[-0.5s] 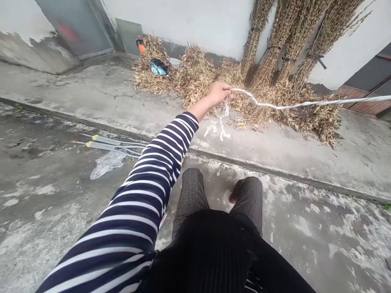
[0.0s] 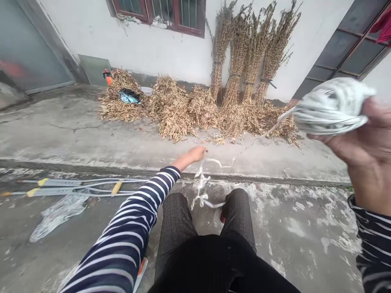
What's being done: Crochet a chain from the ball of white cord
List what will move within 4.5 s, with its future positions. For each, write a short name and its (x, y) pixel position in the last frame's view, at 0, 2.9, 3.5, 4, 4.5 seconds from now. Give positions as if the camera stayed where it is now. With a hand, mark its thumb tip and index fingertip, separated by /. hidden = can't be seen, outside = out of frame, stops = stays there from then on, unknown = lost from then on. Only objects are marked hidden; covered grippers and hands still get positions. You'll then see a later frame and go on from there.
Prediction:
ball of white cord: (331, 107) hidden hidden (233, 83) (237, 106)
left hand: (209, 154)/(209, 155) (222, 134)/(225, 139) unknown

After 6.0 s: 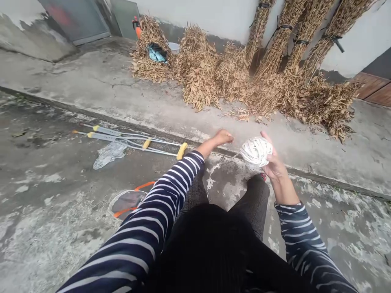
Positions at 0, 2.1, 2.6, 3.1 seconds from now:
left hand: (237, 138)/(234, 140) (248, 131)/(252, 128) (238, 152)/(236, 153) (260, 107)/(264, 103)

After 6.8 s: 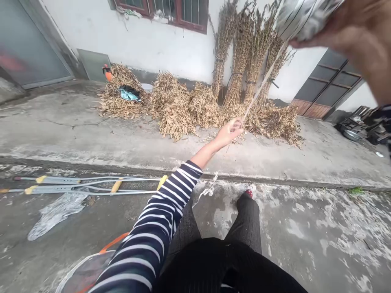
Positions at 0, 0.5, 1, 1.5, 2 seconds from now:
ball of white cord: (305, 16) (283, 46) (284, 73) (250, 133) (236, 154)
left hand: (243, 131)/(243, 120) (257, 107)/(259, 113) (248, 146)/(246, 152) (239, 122)/(241, 129) (229, 131)/(234, 131)
right hand: outside/(292, 1) (283, 44)/(280, 30) (270, 89)/(286, 57) (249, 142)/(249, 125) (237, 157)/(238, 145)

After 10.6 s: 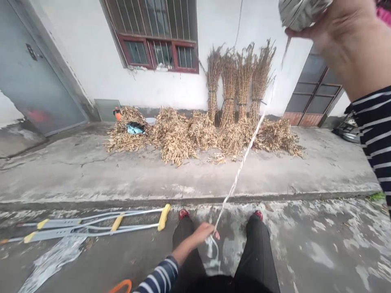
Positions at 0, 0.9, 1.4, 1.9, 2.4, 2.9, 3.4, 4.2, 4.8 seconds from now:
ball of white cord: hidden (247, 90) (281, 51) (277, 49) (273, 46) (243, 96) (242, 135) (236, 173) (242, 159)
left hand: (218, 225)/(216, 234) (240, 114)/(242, 119) (231, 178)/(230, 181) (223, 193)/(222, 197) (229, 190)/(230, 183) (239, 136)/(242, 138) (232, 146)/(234, 155) (230, 160)/(225, 165) (234, 173)/(231, 177)

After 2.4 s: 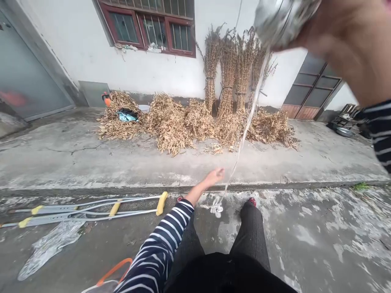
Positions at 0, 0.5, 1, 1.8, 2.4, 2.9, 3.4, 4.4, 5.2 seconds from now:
ball of white cord: (285, 20) (247, 79) (242, 124) (235, 161) (242, 147) (253, 120) (245, 145) (234, 180) (246, 133)
left hand: (226, 178)/(227, 171) (240, 124)/(242, 126) (233, 134)/(234, 142) (229, 148)/(223, 153) (232, 162)/(229, 166) (229, 165)/(227, 170) (236, 180)/(239, 183) (222, 154)/(222, 159) (234, 189)/(235, 184)
right hand: (283, 7)/(271, 13) (238, 85)/(247, 63) (240, 136)/(237, 117) (237, 166)/(228, 152) (246, 149)/(237, 139) (255, 123)/(251, 105) unknown

